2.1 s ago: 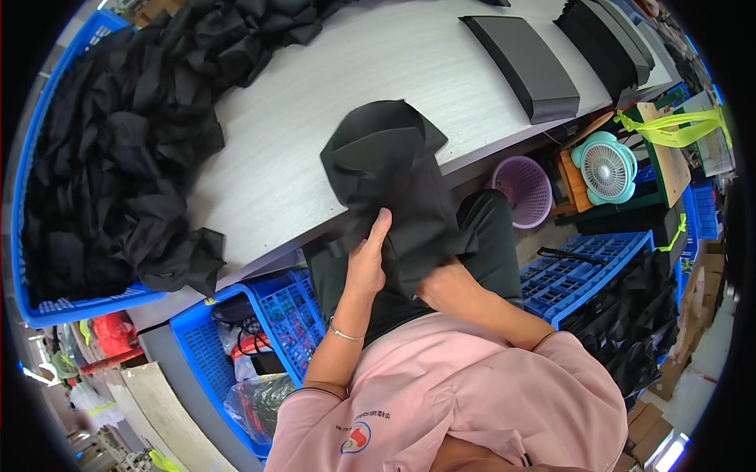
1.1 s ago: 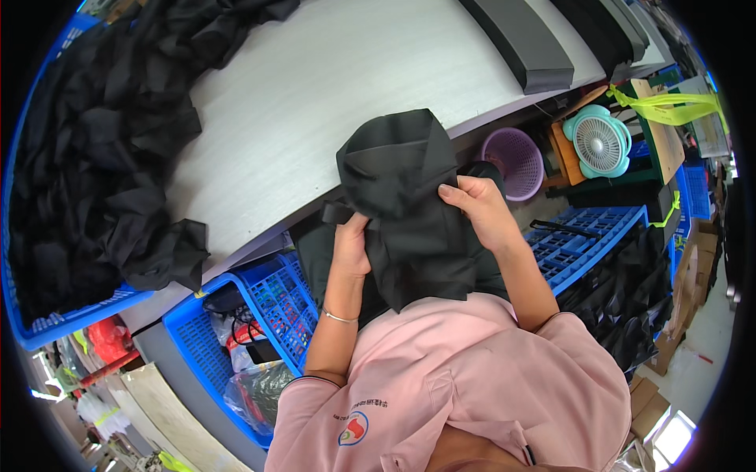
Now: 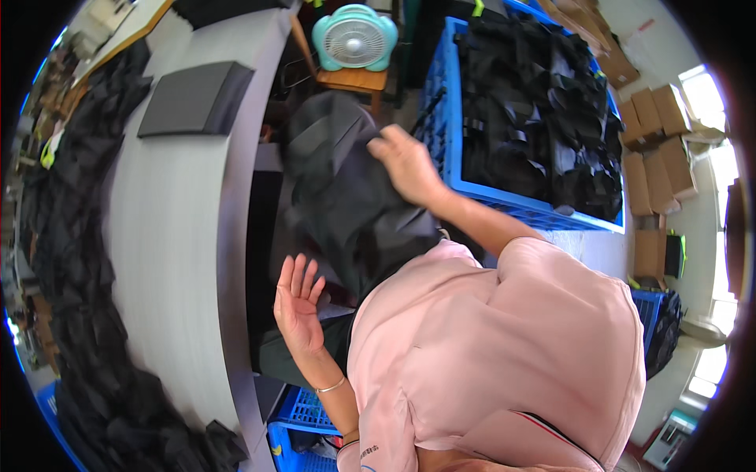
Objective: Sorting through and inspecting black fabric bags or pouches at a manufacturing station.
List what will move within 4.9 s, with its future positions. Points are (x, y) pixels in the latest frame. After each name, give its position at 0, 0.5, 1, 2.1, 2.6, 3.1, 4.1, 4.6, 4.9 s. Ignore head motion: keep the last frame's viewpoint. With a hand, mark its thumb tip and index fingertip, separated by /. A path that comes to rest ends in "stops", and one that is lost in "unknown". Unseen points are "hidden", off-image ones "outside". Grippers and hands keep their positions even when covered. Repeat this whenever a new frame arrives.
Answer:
black fabric bag: (348, 195) (604, 148) (592, 165) (595, 176) (595, 177) (470, 143) (511, 122) stops
left hand: (277, 284)/(290, 259) (299, 279)/(304, 269) (298, 288)/(302, 281) (308, 260)/(311, 255) (378, 166)/(381, 161) (481, 145)/(482, 151) (453, 108)/(431, 86) (438, 108)/(425, 97) (439, 109)/(427, 97)
right hand: (374, 147)/(382, 147) (631, 121)/(630, 123) (574, 177)/(588, 172) (606, 202)/(610, 203) (607, 178)/(609, 173) (487, 207)/(526, 175) (589, 205)/(594, 186) (596, 120)/(609, 121) (618, 113)/(622, 111)

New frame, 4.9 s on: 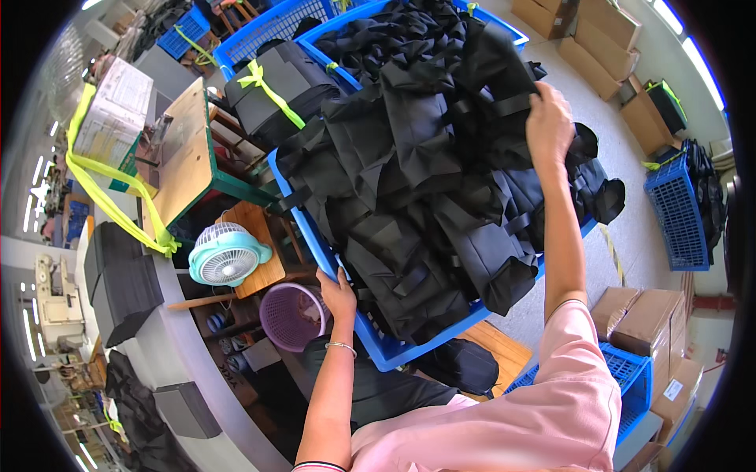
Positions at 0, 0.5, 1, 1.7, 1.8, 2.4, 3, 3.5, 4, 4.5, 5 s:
black fabric bag: (499, 80) (487, 105) (495, 100) (539, 76) (551, 82) (498, 88) (505, 87) hidden hidden hidden hidden
black fabric bag: (419, 124) (400, 141) (405, 144) (405, 144) (405, 144) (405, 144) (382, 153) (465, 94) (484, 83) (501, 80) (503, 82)
right hand: (531, 96)/(535, 84) (432, 139)/(437, 141) (481, 121)/(481, 103) (553, 95)/(554, 86) (554, 104)/(554, 97) (521, 106)/(512, 90) (413, 151)/(448, 129) (500, 87)/(512, 60) (508, 102)/(512, 69) (505, 106)/(523, 81) (512, 92)/(505, 85)

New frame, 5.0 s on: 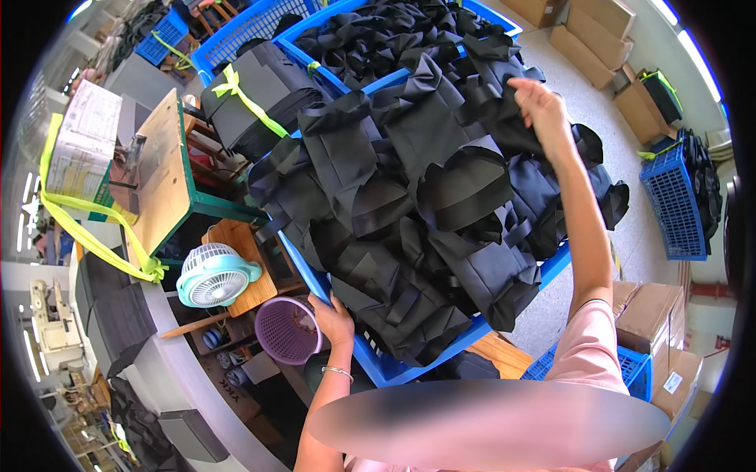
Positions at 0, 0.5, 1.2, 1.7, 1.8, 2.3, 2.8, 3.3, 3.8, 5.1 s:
black fabric bag: (439, 147) (439, 147) (439, 147) (444, 147) (439, 148) (440, 155) (475, 105) (465, 62) (498, 103) (498, 103)
right hand: (516, 95)/(508, 86) (519, 102)/(507, 97) (535, 104)/(524, 99) (463, 126)/(475, 125) (470, 136)/(481, 136) (456, 196)/(457, 167) (518, 105)/(517, 99) (527, 87)/(528, 80) (469, 110)/(470, 75) (454, 149)/(440, 132)

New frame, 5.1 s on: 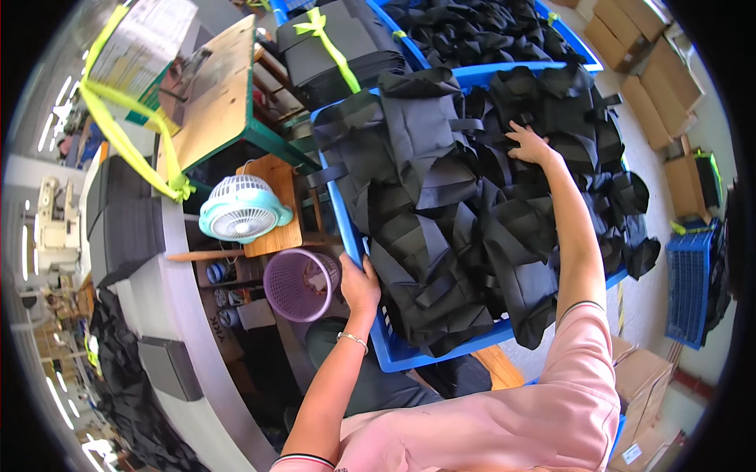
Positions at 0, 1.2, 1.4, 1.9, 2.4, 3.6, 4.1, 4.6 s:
right hand: (515, 157)/(507, 137) (407, 161)/(393, 151) (401, 194)/(394, 187) (445, 243)/(483, 195) (423, 272)/(459, 242) (593, 194)/(607, 191) (537, 129)/(552, 114) (442, 126)/(444, 92)

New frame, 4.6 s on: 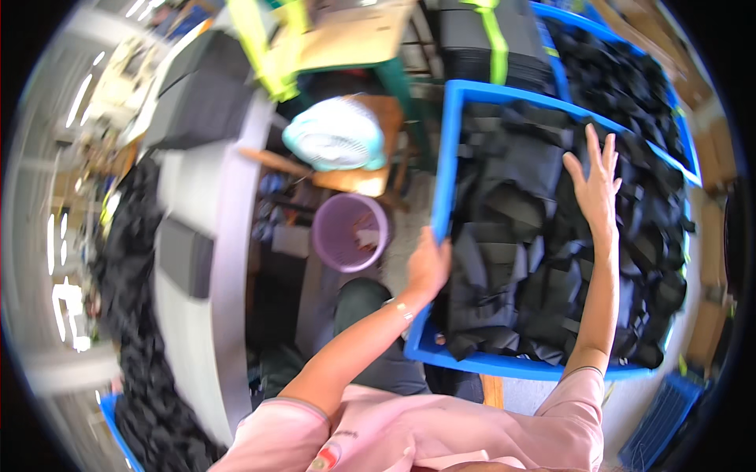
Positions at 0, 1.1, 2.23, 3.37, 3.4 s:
left hand: (448, 241)/(435, 233) (408, 416)/(425, 377) outside (210, 469)/(194, 450) (215, 462)/(197, 442)
right hand: (578, 164)/(594, 136) (442, 296)/(439, 268) (220, 367)/(209, 371) (278, 356)/(275, 355) (278, 356)/(275, 355)

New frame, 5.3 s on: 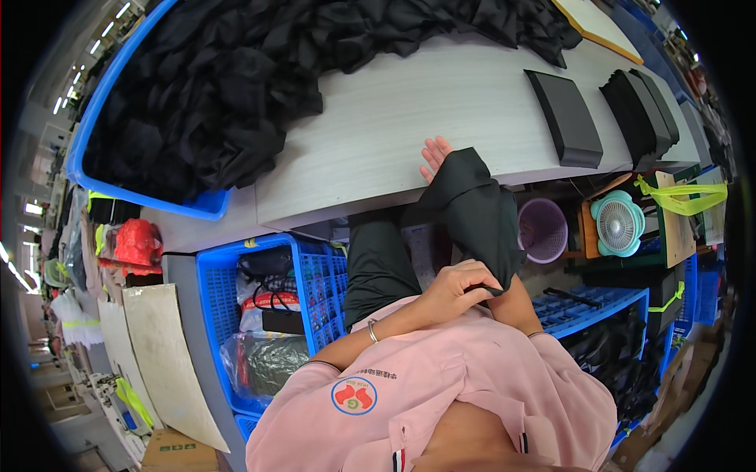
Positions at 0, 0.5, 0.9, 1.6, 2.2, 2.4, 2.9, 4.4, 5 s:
black fabric bag: (475, 215) (447, 199) (434, 204) (463, 231) (468, 276) (461, 261) (380, 252) (404, 248) (433, 126)
left hand: (486, 288)/(494, 282) (410, 151)/(416, 152) (386, 141)/(393, 142) (453, 211)/(452, 206) (463, 272)/(479, 261) (496, 221)/(506, 211) (384, 151)/(388, 149) (439, 227)/(441, 199) (401, 183)/(401, 175)
right hand: (439, 155)/(433, 146) (431, 222)/(425, 205) (477, 265)/(468, 255) (484, 212)/(473, 194) (398, 232)/(395, 240) (375, 262)/(375, 266) (459, 226)/(451, 227) (458, 240)/(453, 231) (497, 137)/(502, 125)

